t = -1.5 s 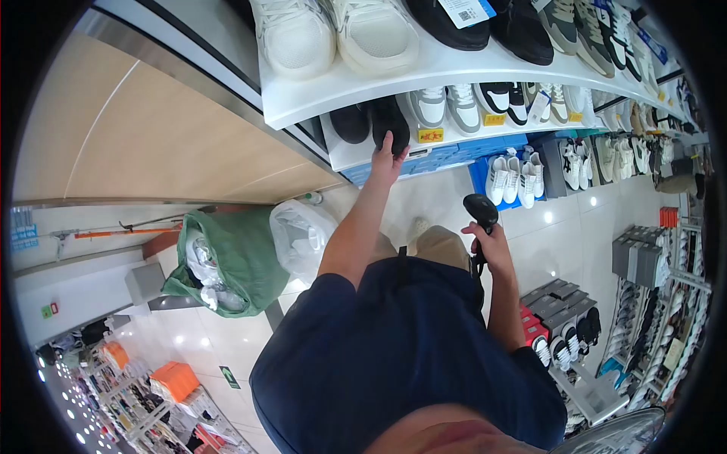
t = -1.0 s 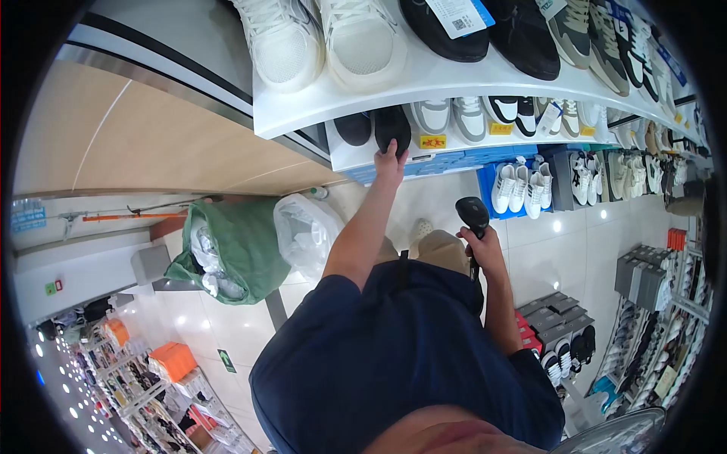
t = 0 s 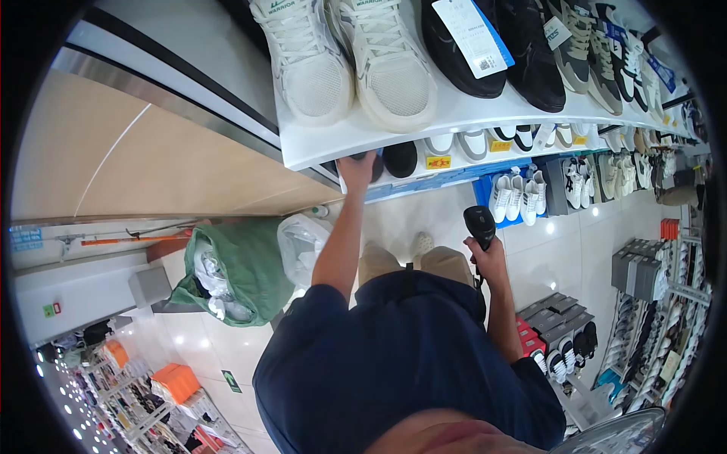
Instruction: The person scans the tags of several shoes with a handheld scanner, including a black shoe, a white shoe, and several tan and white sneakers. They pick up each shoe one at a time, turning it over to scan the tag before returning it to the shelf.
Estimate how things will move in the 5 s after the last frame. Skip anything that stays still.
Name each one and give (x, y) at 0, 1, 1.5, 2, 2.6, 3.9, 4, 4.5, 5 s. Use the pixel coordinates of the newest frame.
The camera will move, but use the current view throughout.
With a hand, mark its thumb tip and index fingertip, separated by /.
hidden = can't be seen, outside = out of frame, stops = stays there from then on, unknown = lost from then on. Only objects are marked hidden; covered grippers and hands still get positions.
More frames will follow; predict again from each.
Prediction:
black handheld barcode scanner: (479, 224) (401, 271) (436, 242) (489, 253) (508, 248) (507, 228) (507, 230) (499, 224) (500, 231)
black sneaker with blue tag: (369, 163) (348, 236) (372, 277) (378, 261) (402, 261) (404, 258) (401, 261) (398, 263) (392, 272)
left hand: (375, 149)/(347, 135) (353, 262)/(351, 234) (361, 311)/(349, 264) (327, 279)/(330, 260) (338, 287)/(346, 262) (335, 281)/(356, 261) (331, 288)/(353, 269) (334, 299)/(359, 270) (324, 308)/(355, 271)
right hand: (469, 241)/(473, 244) (394, 298)/(401, 290) (404, 268)/(427, 245) (446, 259)/(465, 235) (467, 261)/(489, 232) (469, 249)/(489, 218) (469, 252)/(486, 218) (458, 248)/(479, 215) (455, 251)/(478, 213)

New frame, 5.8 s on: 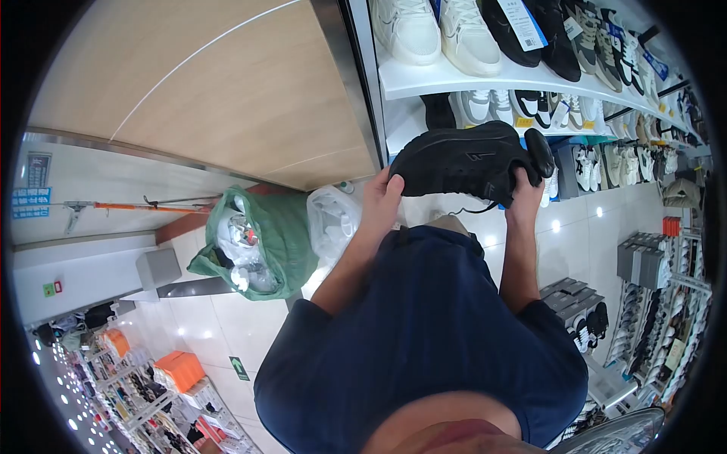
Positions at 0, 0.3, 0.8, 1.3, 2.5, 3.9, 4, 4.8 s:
black handheld barcode scanner: (538, 153) (535, 156) (524, 155) (477, 145) (476, 154) (471, 140) (480, 148) (543, 213)
black sneaker with blue tag: (459, 162) (457, 162) (453, 182) (449, 187) (410, 116) stops
left hand: (398, 175)/(409, 164) (393, 174)/(403, 163) (403, 191)/(403, 182) (453, 225)/(435, 174) (415, 99)/(388, 87) (430, 162)/(407, 147) (430, 186)/(417, 171) (457, 206)/(449, 199)
right hand: (515, 165)/(523, 153) (513, 167)/(520, 156) (504, 175)/(508, 163) (472, 168)/(477, 153) (474, 167)/(478, 163) (463, 152)/(475, 146) (472, 160)/(482, 155) (536, 226)/(544, 214)

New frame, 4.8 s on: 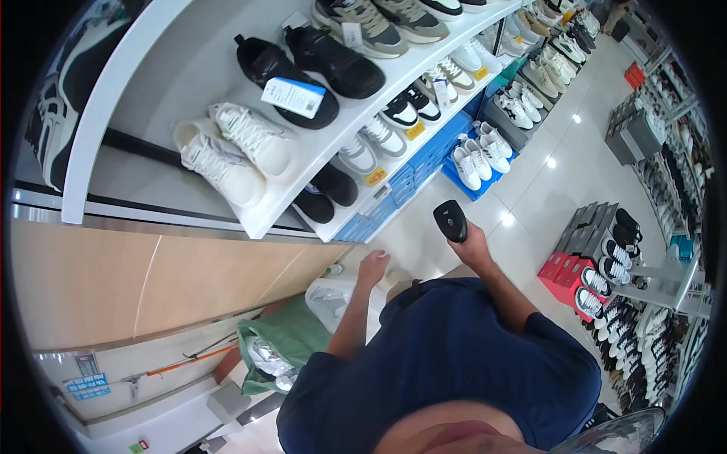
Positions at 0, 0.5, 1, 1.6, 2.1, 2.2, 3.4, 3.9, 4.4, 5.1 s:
black handheld barcode scanner: (451, 220) (578, 202) (601, 192) (587, 95) (577, 68) (576, 67) (550, 44) (560, 33) (580, 28) (585, 33)
white sneaker with navy tag: (486, 57) (486, 57) (486, 57) (486, 57) (486, 57) (486, 57) (548, 79) (569, 58) (572, 51) (579, 51)
left hand: (388, 256)/(382, 252) (510, 227)/(501, 220) (544, 196)/(537, 191) (536, 108)/(530, 111) (501, 62)/(502, 72) (496, 61)/(499, 70) (564, 97)/(554, 97) (572, 70)/(564, 70) (554, 59)/(550, 61) (566, 56)/(570, 61)
right hand: (450, 238)/(453, 220) (574, 211)/(576, 208) (595, 196)/(596, 195) (583, 100)/(584, 101) (578, 74)/(577, 72) (578, 73)/(577, 72) (554, 50)/(552, 53) (573, 40)/(553, 39) (589, 46)/(570, 29) (591, 52)/(575, 34)

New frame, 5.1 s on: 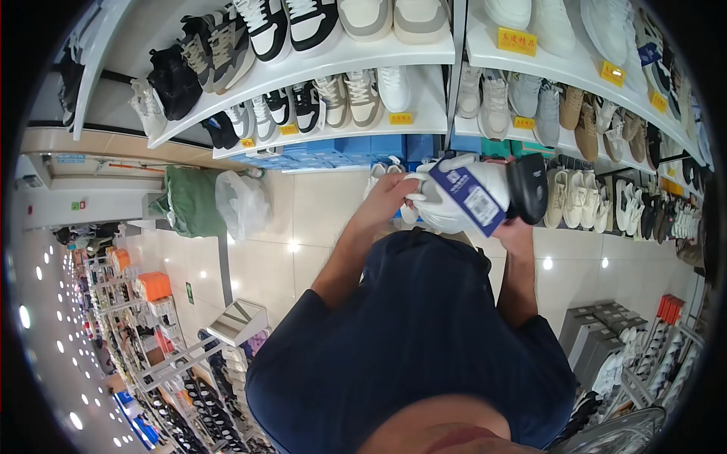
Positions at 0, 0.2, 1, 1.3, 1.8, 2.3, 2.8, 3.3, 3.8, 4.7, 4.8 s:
black handheld barcode scanner: (527, 187) (542, 188) (537, 185) (544, 178) (543, 174) (545, 163) (547, 152) (545, 147) (537, 148) (514, 164) (508, 167)
white sneaker with navy tag: (458, 196) (466, 200) (458, 200) (467, 172) (470, 167) (474, 176) (469, 170) (466, 172) (455, 187) (456, 176) (450, 177)
left hand: (416, 182)/(425, 194) (416, 186)/(428, 198) (402, 184)/(417, 191) (395, 175)/(407, 174) (413, 193)/(414, 174) (420, 177)/(423, 161) (400, 167)/(419, 168) (419, 213)/(430, 184) (419, 196)/(445, 208) (435, 173)/(432, 154) (437, 154)/(440, 153)
right hand: (475, 220)/(497, 170) (490, 218)/(518, 157) (481, 212)/(511, 160) (520, 172)/(513, 154) (530, 164)/(515, 147) (555, 181)/(530, 152) (534, 164)/(518, 147) (529, 152)/(522, 149) (509, 159)/(516, 148) (467, 185)/(489, 156) (464, 189)/(485, 163)

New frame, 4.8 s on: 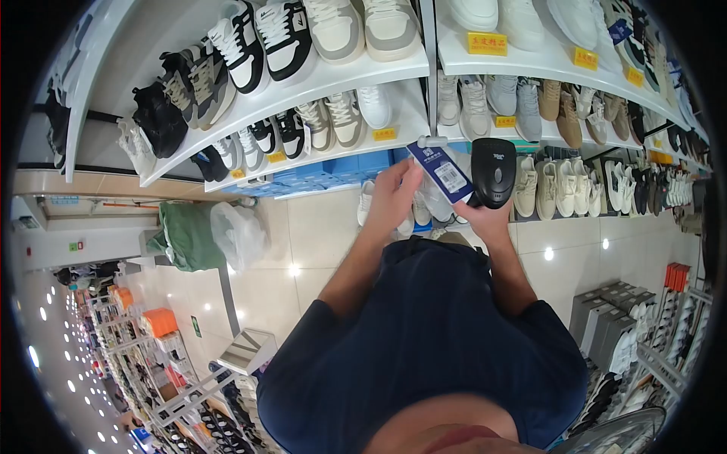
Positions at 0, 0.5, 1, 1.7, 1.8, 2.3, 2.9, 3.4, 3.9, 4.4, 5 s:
black handheld barcode scanner: (493, 171) (476, 171) (475, 164) (462, 164) (462, 164) (459, 190) (464, 183) (470, 198) (463, 190) (454, 186) (451, 181)
white sneaker with navy tag: (437, 190) (424, 179) (405, 173) (421, 189) (420, 193) (430, 176) (403, 129) (410, 118) (409, 118) (409, 110) (409, 110)
left hand: (421, 169)/(425, 167) (412, 155)/(418, 162) (385, 150)/(395, 159) (387, 158)/(400, 164) (388, 156)/(402, 163) (421, 214)/(417, 187) (418, 151)/(400, 143) (418, 136)/(391, 132) (412, 133)/(400, 134) (374, 106)/(351, 102) (386, 100)/(376, 92)
right hand: (452, 199)/(469, 171) (462, 197)/(473, 170) (457, 195)/(465, 177) (436, 206)/(443, 176) (437, 201)/(445, 174) (456, 164)/(449, 154) (454, 192)/(455, 191) (460, 210)/(462, 206) (454, 201)/(453, 206) (444, 199)/(444, 204) (438, 193)/(440, 196)

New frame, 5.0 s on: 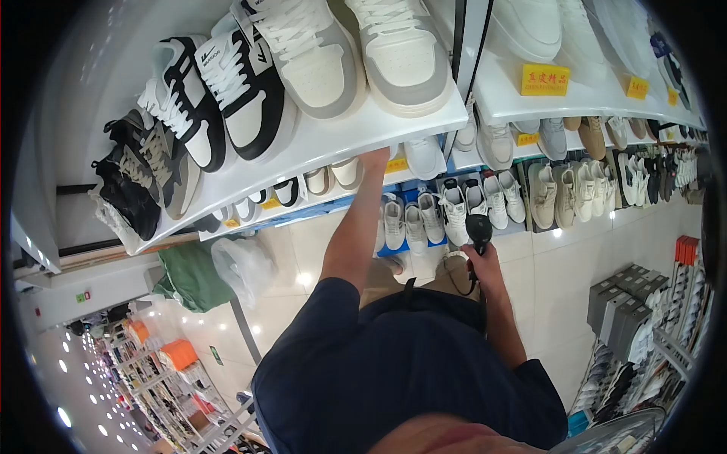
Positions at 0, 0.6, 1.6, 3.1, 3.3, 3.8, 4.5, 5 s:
black handheld barcode scanner: (478, 230) (486, 209) (558, 235) (556, 234) (564, 235) (573, 297) (559, 320) (557, 232)
white sneaker: (383, 152) (405, 242) (475, 262) (486, 275) (491, 278) (484, 326) (470, 335) (477, 309)
left hand: (390, 130)/(375, 119) (408, 274)/(395, 238) (381, 259)/(405, 240) (400, 277)/(420, 261) (410, 291)/(419, 265) (396, 277)/(425, 267) (381, 265)/(406, 259) (370, 293)/(380, 279)
right hand: (466, 246)/(466, 248) (471, 226)/(469, 225) (539, 239)/(542, 223) (543, 242)/(536, 240) (557, 246)/(543, 236) (543, 340)/(548, 271) (529, 369)/(533, 298) (544, 247)/(528, 230)

